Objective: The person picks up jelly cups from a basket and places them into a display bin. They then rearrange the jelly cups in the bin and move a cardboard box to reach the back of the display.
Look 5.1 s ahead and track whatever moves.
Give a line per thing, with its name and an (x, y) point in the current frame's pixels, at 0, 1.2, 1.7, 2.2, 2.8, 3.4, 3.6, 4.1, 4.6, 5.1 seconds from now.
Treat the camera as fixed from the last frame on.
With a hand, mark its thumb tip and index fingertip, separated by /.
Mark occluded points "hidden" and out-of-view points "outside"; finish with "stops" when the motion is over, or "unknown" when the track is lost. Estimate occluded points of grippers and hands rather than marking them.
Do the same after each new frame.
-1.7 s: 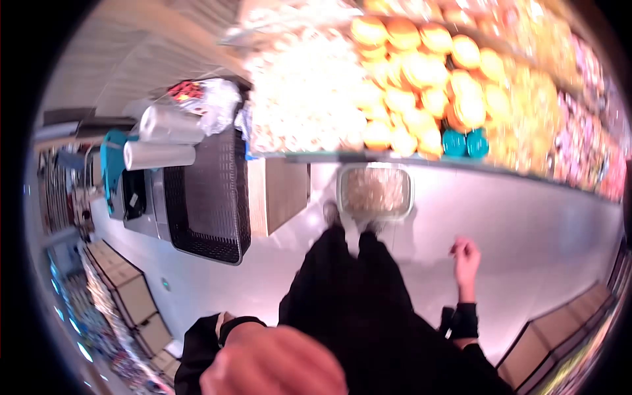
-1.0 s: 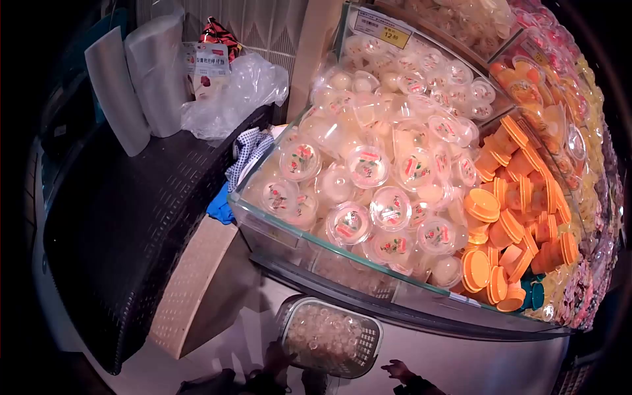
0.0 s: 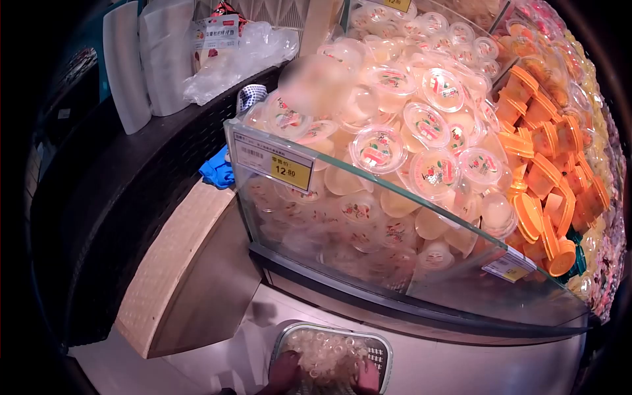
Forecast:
left hand: (303, 368)/(300, 355) outside unknown
right hand: (349, 377)/(359, 356) outside (591, 345)/(584, 339) outside outside outside outside outside outside outside/(439, 3)

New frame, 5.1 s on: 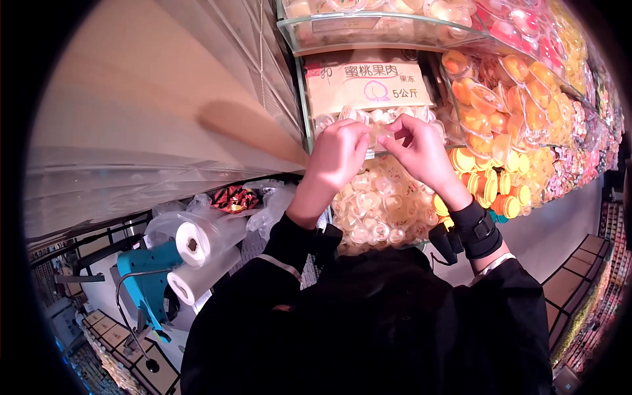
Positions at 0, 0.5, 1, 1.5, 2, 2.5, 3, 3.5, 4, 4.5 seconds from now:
handful of clear jelly cups: hidden hidden hidden hidden hidden hidden hidden (394, 241) (442, 276) (484, 270)
handful of clear jelly cups: hidden hidden hidden hidden hidden hidden hidden (384, 241) (412, 280) (413, 311)
left hand: (367, 133)/(366, 129) (372, 137)/(379, 123) (397, 143)/(389, 125) (390, 153)/(383, 142) (427, 294)/(420, 292) (390, 240)/(388, 224) (381, 239)/(387, 226) (387, 235)/(386, 234) (419, 274)/(416, 277) (419, 305)/(420, 299)
right hand: (383, 139)/(393, 132) (391, 134)/(393, 125) (536, 213)/(522, 201) (545, 285)/(539, 274) (462, 286)/(464, 276) (408, 255)/(409, 249) (384, 237)/(391, 233) (395, 239)/(396, 237) (447, 267)/(441, 268) (491, 261)/(483, 254)

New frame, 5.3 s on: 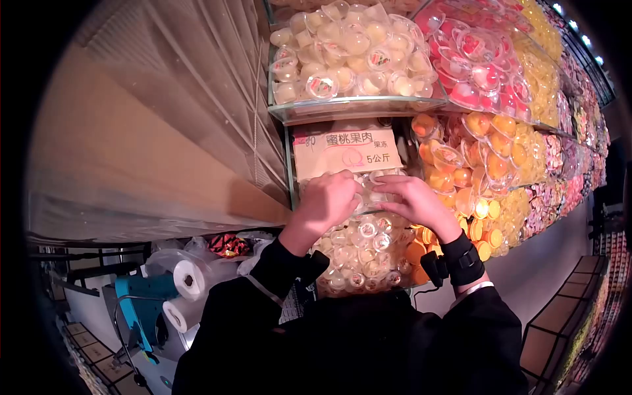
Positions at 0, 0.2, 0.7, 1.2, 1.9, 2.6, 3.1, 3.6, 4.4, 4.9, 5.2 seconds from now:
left hand: (356, 199)/(357, 188) (356, 200)/(355, 194) (358, 199)/(359, 189) (389, 184)/(388, 172) (380, 193)/(379, 186) (405, 172)/(393, 172) (405, 180)/(397, 185) (408, 155)/(412, 158) (413, 200)/(412, 183) (415, 197)/(406, 187) (408, 195)/(405, 187)
right hand: (382, 203)/(377, 184) (388, 210)/(381, 194) (386, 214)/(383, 195) (410, 199)/(411, 181) (393, 201)/(402, 190) (424, 173)/(417, 157) (409, 199)/(404, 183) (413, 212)/(406, 194) (412, 190)/(412, 173) (423, 198)/(423, 173) (422, 194)/(420, 187)

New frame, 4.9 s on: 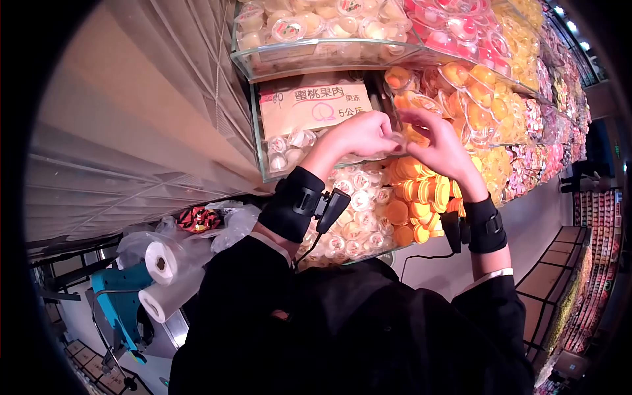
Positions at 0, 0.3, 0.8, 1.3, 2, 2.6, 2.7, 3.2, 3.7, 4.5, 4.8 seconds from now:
clear peach jelly cup: hidden hidden (382, 216) (399, 215) (402, 141) (395, 148) (397, 149) (396, 147) (394, 149) hidden hidden
left hand: (393, 147)/(383, 138) (385, 145)/(382, 137) (382, 151)/(390, 139) (380, 149)/(390, 139) (379, 154)/(384, 136) (382, 155)/(385, 136) (381, 154)/(385, 136) (382, 157)/(394, 132) (383, 157)/(396, 134) (382, 158)/(388, 125) (384, 162)/(382, 143)
right hand: (402, 144)/(401, 118) (401, 142)/(398, 135) (379, 224)/(384, 212) (409, 214)/(404, 212) (417, 143)/(403, 131) (399, 173)/(394, 145) (399, 169)/(398, 148) (412, 161)/(407, 150) (412, 166)/(407, 151) (411, 160)/(406, 143) (412, 165)/(411, 154)

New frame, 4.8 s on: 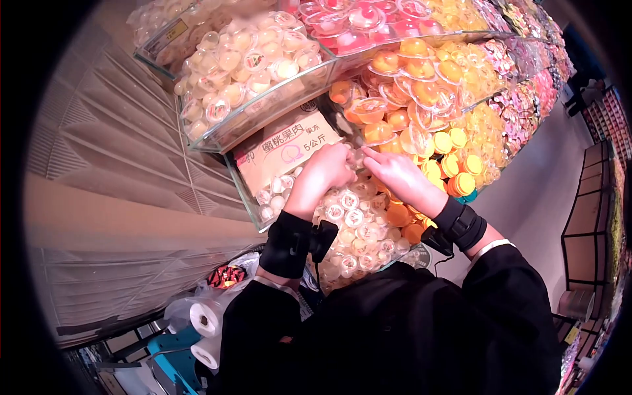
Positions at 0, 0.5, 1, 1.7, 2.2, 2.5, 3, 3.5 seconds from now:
right hand: (379, 170)/(373, 160) (363, 148)/(356, 141) (372, 160)/(368, 154) (373, 160)/(362, 149) (369, 160)/(371, 159) (374, 162)/(378, 157) (371, 158)/(367, 152) (347, 173)/(347, 159)

